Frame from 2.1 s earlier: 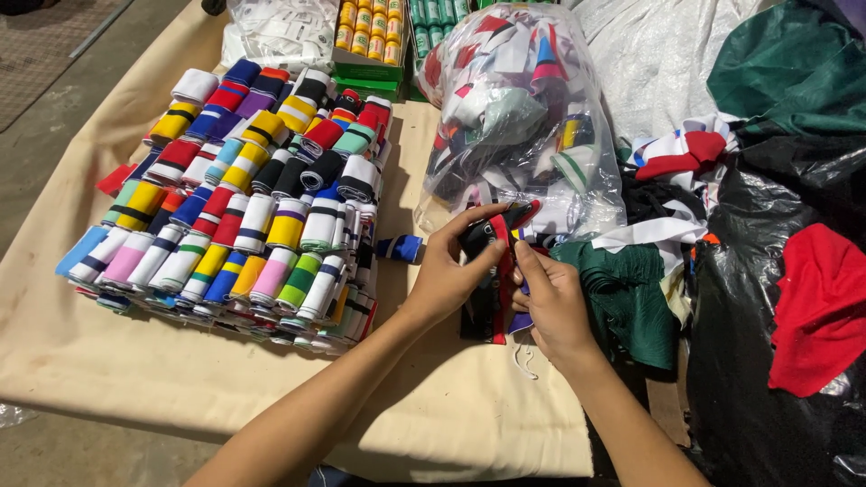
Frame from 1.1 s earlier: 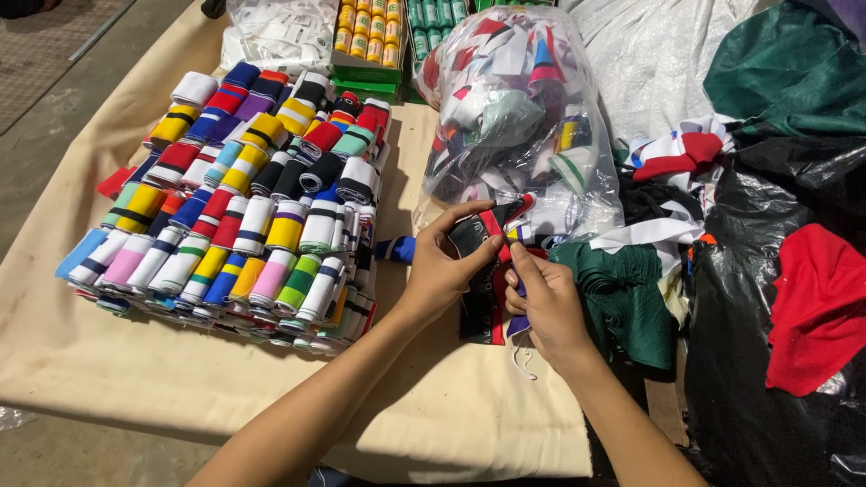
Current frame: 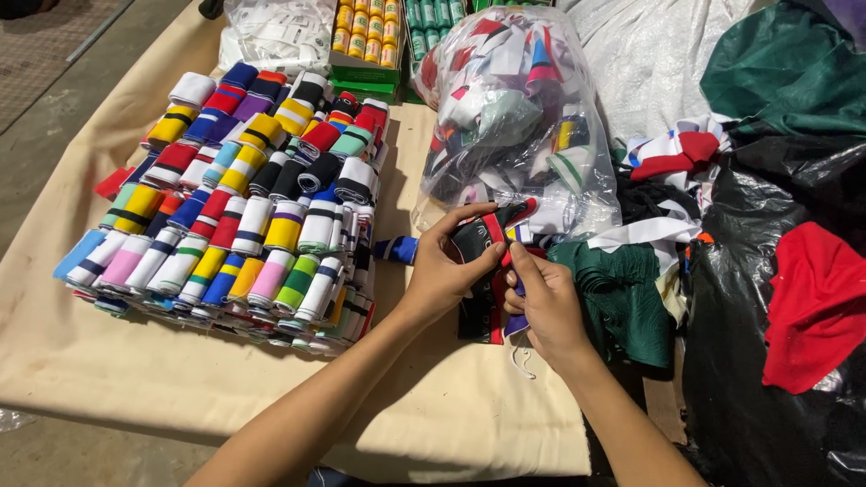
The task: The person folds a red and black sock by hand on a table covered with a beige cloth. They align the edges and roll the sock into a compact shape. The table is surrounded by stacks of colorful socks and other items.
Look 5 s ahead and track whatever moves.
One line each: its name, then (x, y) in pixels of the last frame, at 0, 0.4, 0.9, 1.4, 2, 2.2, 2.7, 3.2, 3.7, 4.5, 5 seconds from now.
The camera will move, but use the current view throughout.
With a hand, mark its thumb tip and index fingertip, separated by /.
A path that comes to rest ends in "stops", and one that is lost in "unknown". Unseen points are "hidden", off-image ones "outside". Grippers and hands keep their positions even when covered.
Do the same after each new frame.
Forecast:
left hand: (502, 248)/(492, 202) (505, 251)/(493, 203) (492, 230)/(488, 200) (498, 242)/(491, 202) (502, 245)/(497, 204) (501, 244)/(496, 203) (504, 251)/(499, 206) (491, 225)/(499, 205) (486, 227)/(485, 196) (499, 247)/(498, 206) (501, 249)/(499, 206)

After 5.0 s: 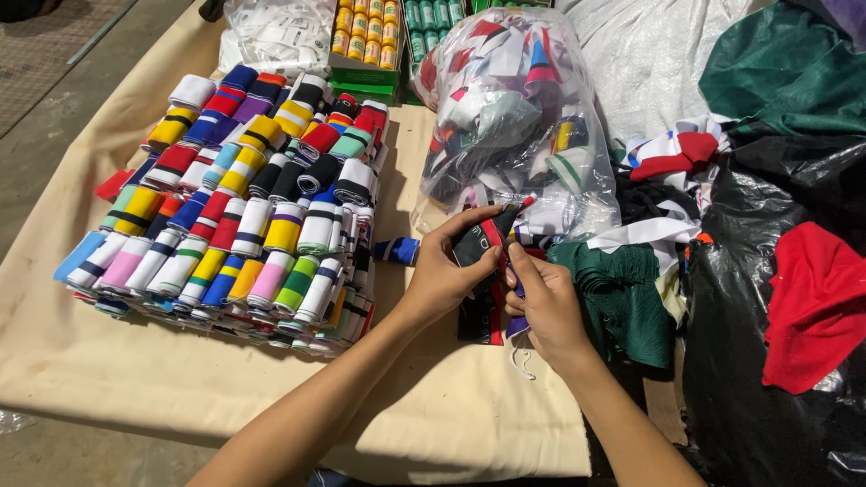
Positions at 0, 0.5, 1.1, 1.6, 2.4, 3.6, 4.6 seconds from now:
left hand: (500, 250)/(498, 207) (498, 248)/(498, 206) (496, 233)/(487, 198) (497, 236)/(489, 198) (499, 240)/(494, 204) (494, 230)/(491, 224) (493, 231)/(491, 225)

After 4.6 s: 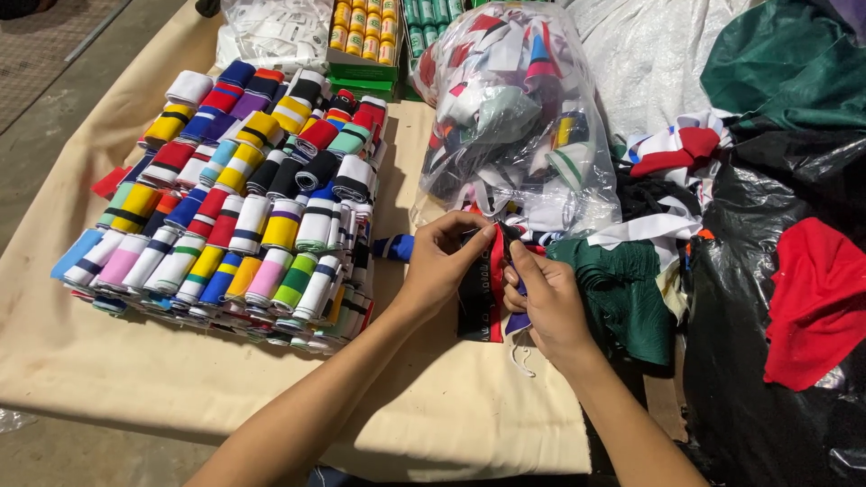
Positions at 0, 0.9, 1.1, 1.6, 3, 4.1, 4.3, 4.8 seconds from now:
red and black sock: (486, 279) (484, 280) (484, 280) (484, 281) (485, 281) (509, 270) (492, 294) (503, 308)
left hand: (493, 228)/(490, 222) (493, 229)/(492, 226) (493, 231)/(493, 226) (494, 229)/(493, 224) (492, 230)/(491, 226) (464, 253)/(510, 282) (469, 227)/(492, 233) (493, 240)/(506, 251)
right hand: (515, 242)/(510, 279) (514, 243)/(509, 278) (513, 242)/(508, 278) (515, 241)/(509, 277) (514, 243)/(509, 278) (542, 250)/(533, 251) (519, 296)/(513, 288) (507, 294)/(505, 283)

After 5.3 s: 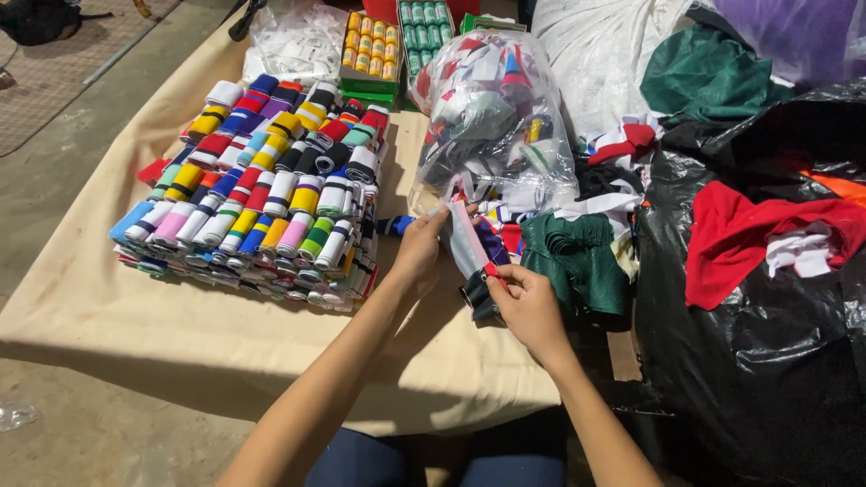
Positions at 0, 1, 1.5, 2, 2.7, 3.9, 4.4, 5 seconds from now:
left hand: (464, 199)/(472, 209) (457, 226)/(463, 201) (465, 221)/(467, 187) (466, 232)/(452, 195) (471, 241)/(467, 206) (470, 225)/(470, 215) (471, 226)/(473, 215) (489, 246)/(487, 234)
right hand: (489, 283)/(485, 274) (481, 238)/(482, 238) (485, 239)/(488, 238) (492, 235)/(495, 233) (488, 236)/(494, 235) (488, 233)/(489, 230) (490, 232)/(490, 227) (488, 216)/(495, 209)

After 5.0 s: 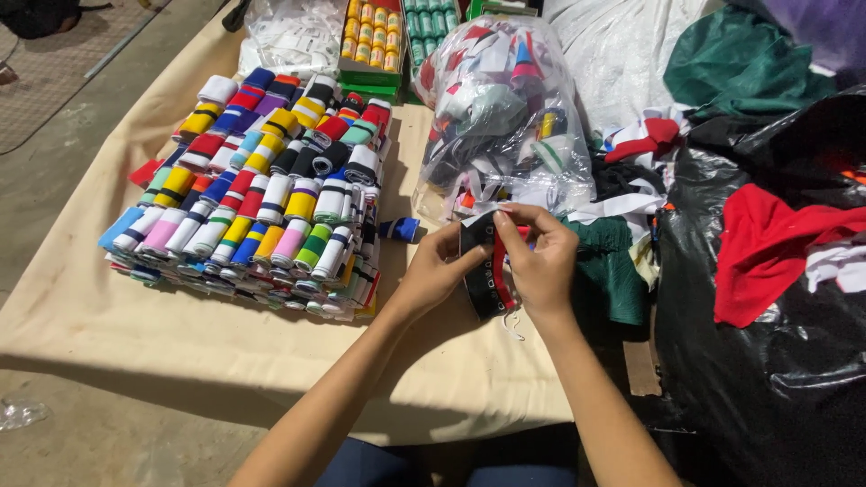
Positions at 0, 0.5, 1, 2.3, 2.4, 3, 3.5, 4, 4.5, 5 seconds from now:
red and black sock: (487, 264) (496, 241) (489, 267) (482, 277) (483, 276) (480, 280) (477, 276) stops
left hand: (494, 247)/(492, 233) (483, 289)/(498, 289) (480, 318)/(456, 298) (487, 221)/(488, 207) (492, 226)/(492, 214) (480, 216)/(484, 222) (470, 206)/(479, 212) (477, 219)/(476, 205) (468, 210)/(475, 196) (467, 208)/(475, 203)
right hand: (493, 214)/(500, 207) (526, 149)/(531, 143) (515, 191)/(517, 187) (499, 221)/(502, 204) (503, 219)/(504, 207) (496, 223)/(498, 213) (509, 216)/(505, 192) (494, 213)/(497, 201) (493, 213)/(494, 199) (502, 214)/(490, 209)

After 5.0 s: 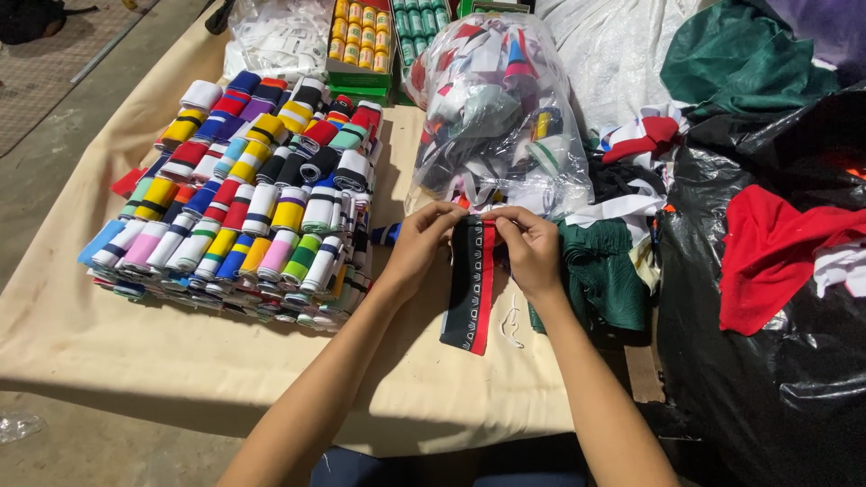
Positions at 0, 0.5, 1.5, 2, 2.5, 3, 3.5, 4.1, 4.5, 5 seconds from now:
red and black sock: (470, 281) (471, 282) (470, 277) (469, 274) (476, 269) (475, 264) (475, 261) stops
left hand: (461, 213)/(470, 208) (466, 221)/(468, 208) (460, 222)/(470, 207) (465, 224)/(464, 199) (468, 223)/(473, 212) (474, 237)/(467, 212) (468, 218)/(467, 218) (481, 255)/(477, 232) (463, 216)/(465, 191) (468, 224)/(466, 190)

